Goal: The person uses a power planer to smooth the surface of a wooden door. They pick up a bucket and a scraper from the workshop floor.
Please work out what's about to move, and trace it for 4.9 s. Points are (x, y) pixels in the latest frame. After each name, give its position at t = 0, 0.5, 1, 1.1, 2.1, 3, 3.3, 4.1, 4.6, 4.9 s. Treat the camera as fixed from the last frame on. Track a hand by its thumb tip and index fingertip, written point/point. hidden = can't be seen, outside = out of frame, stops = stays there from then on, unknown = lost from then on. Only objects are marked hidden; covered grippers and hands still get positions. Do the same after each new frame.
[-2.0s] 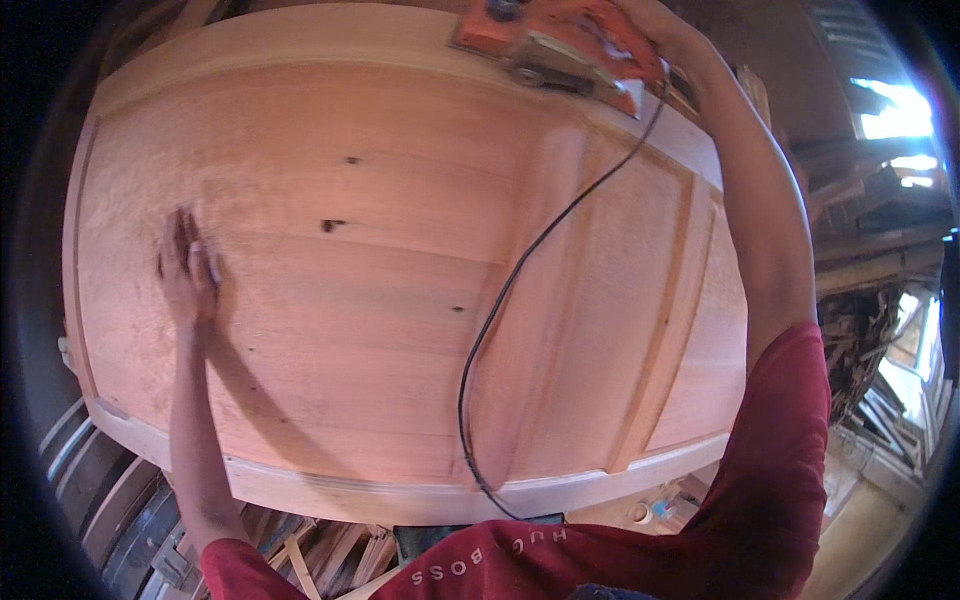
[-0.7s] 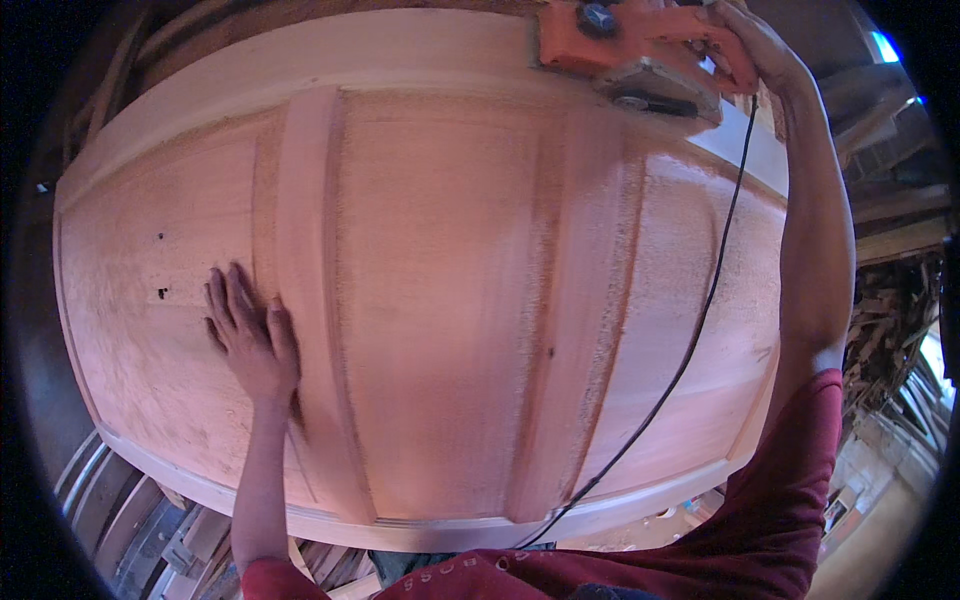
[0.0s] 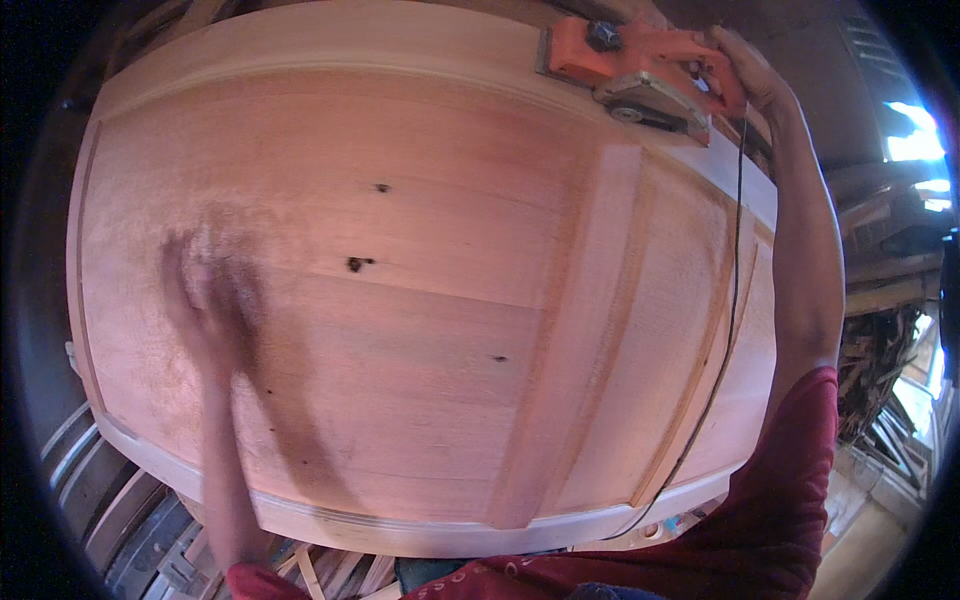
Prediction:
orange electric planer: (645, 75) (494, 14) (274, 15) (240, 34) (758, 191) (777, 209) (753, 181) (572, 76) (526, 68) (733, 159)
left hand: (207, 267)/(180, 239) (116, 310)/(100, 294) (117, 309)/(98, 289) (116, 311)/(97, 292) (322, 324)/(289, 287) (446, 319)/(409, 277) (460, 320)/(412, 274) (491, 323)/(426, 274) (480, 324)/(422, 272) (458, 324)/(413, 277)
right hand: (710, 30)/(698, 40) outside outside outside (799, 163)/(782, 167) (820, 199)/(810, 195) (801, 166)/(790, 163) (613, 6)/(595, 24) outside (778, 135)/(758, 139)

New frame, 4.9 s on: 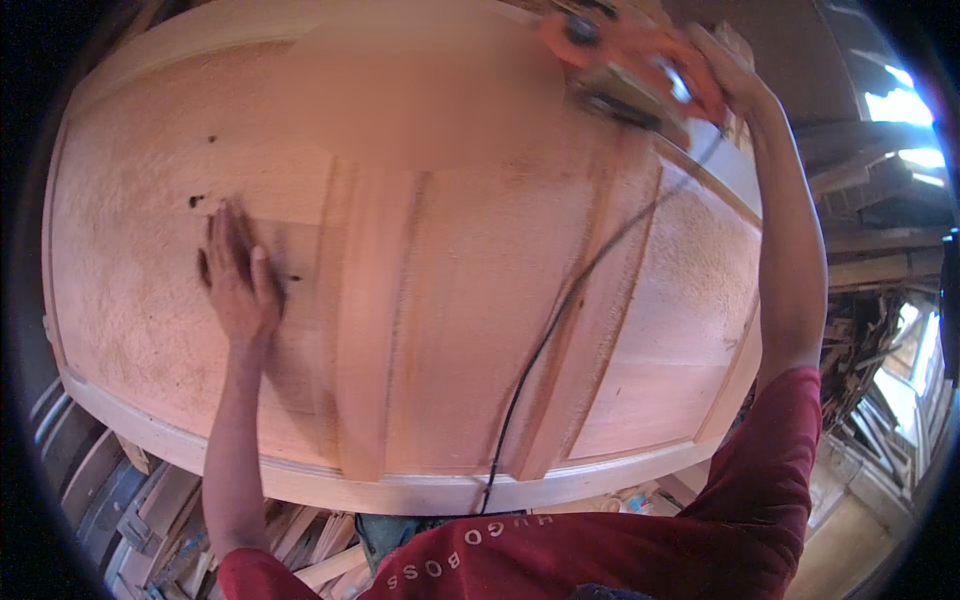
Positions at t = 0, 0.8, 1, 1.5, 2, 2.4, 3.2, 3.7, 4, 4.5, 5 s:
orange electric planer: (630, 67) (685, 117) (641, 85) (416, 8) (267, 17) (195, 24) hidden outside (711, 106) (752, 161) (695, 82)
left hand: (263, 244)/(230, 204) (251, 242)/(231, 201) (266, 241)/(234, 199) (280, 242)/(241, 194) (228, 259)/(216, 202) (98, 212)/(91, 191) (90, 220)/(89, 196) (96, 212)/(93, 193) (107, 190)/(104, 181) (126, 178)/(115, 169) (137, 164)/(128, 152)
right hand: (686, 31)/(667, 45) (747, 99)/(739, 99) (712, 57)/(701, 60) outside outside unknown

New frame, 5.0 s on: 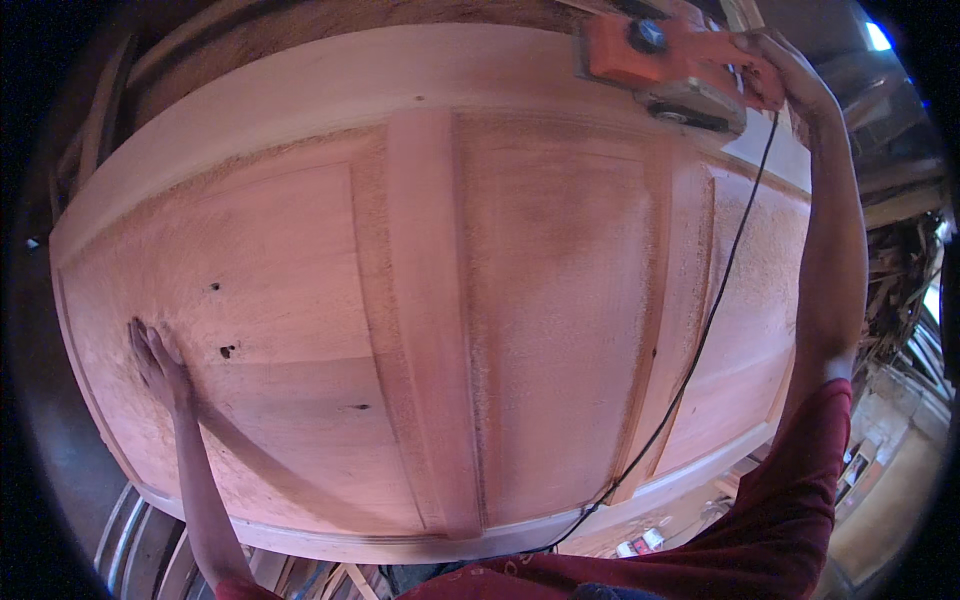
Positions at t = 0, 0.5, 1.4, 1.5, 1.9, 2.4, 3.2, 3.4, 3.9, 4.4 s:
orange electric planer: (678, 69) (445, 21) (118, 162) (96, 183) (54, 230) (375, 333) (391, 244) (409, 123) (708, 465) (731, 533)
left hand: (149, 333)/(133, 320) (140, 367)/(134, 337) (164, 380)/(154, 337) (168, 378)/(153, 336) (165, 349)/(149, 326) (155, 341)/(137, 324) (156, 341)/(136, 327) (156, 331)/(136, 317) (158, 330)/(138, 314) (184, 331)/(164, 319)
right hand: (746, 37)/(738, 42) outside (93, 128)/(111, 122) (71, 151)/(86, 148) unknown

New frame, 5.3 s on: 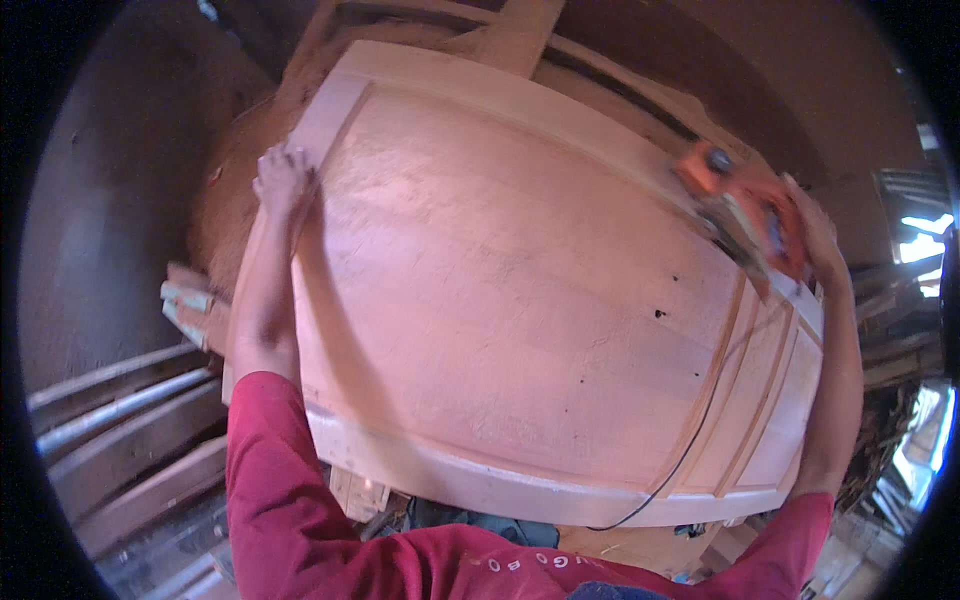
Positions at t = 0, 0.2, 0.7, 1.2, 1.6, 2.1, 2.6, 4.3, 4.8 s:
orange electric planer: (742, 213) (676, 161) (708, 189) (617, 122) (458, 55) (436, 49) (717, 186) (403, 45) (707, 186)
left hand: (295, 153)/(278, 146) (307, 131)/(285, 133) (301, 131)/(282, 134) (310, 135)/(288, 137) (316, 137)/(293, 139) (312, 138)/(290, 138) (303, 129)/(282, 133) (318, 135)/(297, 137) (315, 132)/(293, 135)
right hand: (790, 186)/(775, 193) (720, 142)/(716, 151) (752, 179)/(744, 184) (663, 88)/(655, 92) (463, 9)/(464, 25) (435, 5)/(440, 23) (763, 174)/(751, 178) outside/(402, 14) (751, 170)/(744, 177)

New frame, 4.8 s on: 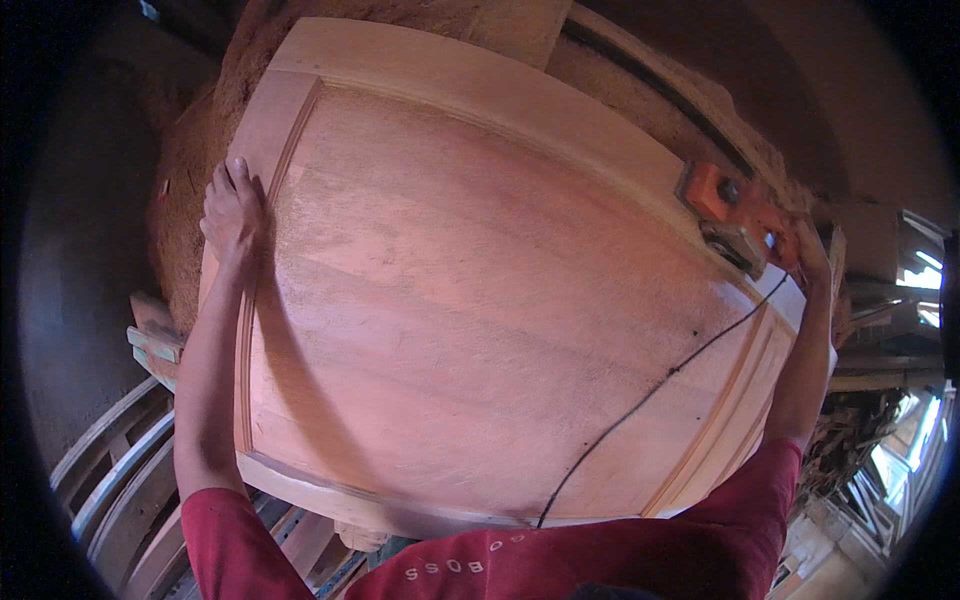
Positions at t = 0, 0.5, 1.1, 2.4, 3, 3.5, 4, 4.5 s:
orange electric planer: (738, 219) (649, 135) (417, 35) (762, 260) (707, 197) (567, 104) (396, 51) (317, 44)
left hand: (246, 163)/(223, 163) (242, 168)/(218, 172) (255, 166)/(226, 169) (214, 162)/(200, 153) (218, 163)/(204, 158) (249, 161)/(222, 162) (259, 162)/(229, 166) (257, 167)/(230, 173)
right hand: (791, 215)/(780, 218) (718, 111)/(706, 115) outside (814, 261)/(805, 255) (772, 189)/(757, 186) (618, 59)/(615, 82) outside/(400, 10) outside

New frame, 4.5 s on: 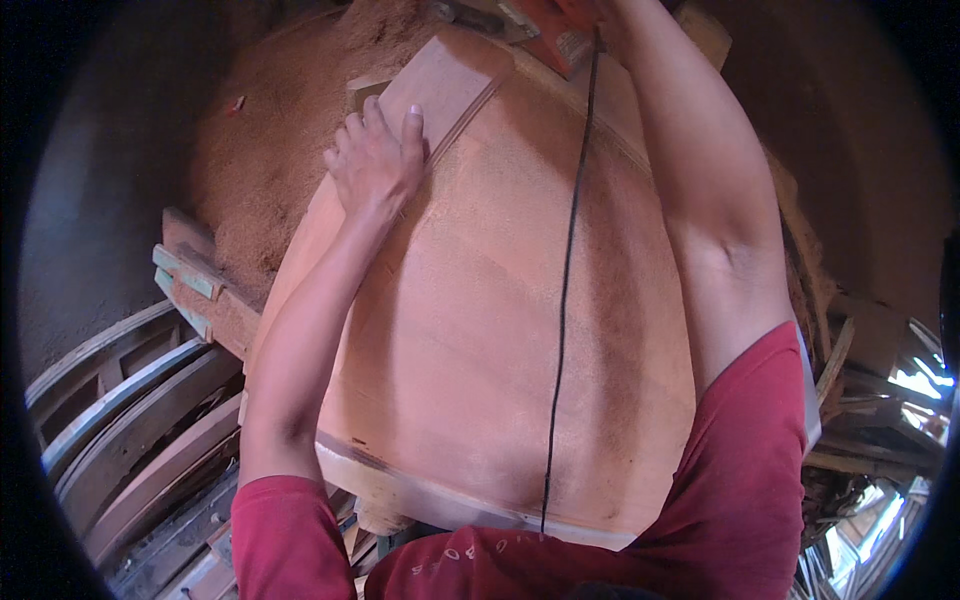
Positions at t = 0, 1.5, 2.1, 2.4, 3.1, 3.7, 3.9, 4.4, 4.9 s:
orange electric planer: (537, 24) outside outside (422, 599) (452, 557) (510, 572) (536, 599) (559, 598) (551, 568)
left hand: (416, 114)/(367, 107) (521, 518)/(546, 502) (531, 532)/(561, 528) (569, 560)/(594, 553) (648, 577)/(662, 575) (637, 580)/(640, 571) (650, 586)/(656, 575) (644, 589)/(645, 580) (620, 591)/(621, 587)
right hand: outside outside outside outside/(431, 599) (455, 560)/(445, 551) (518, 574)/(511, 571) outside/(531, 598) outside/(554, 597) (551, 572)/(547, 567)

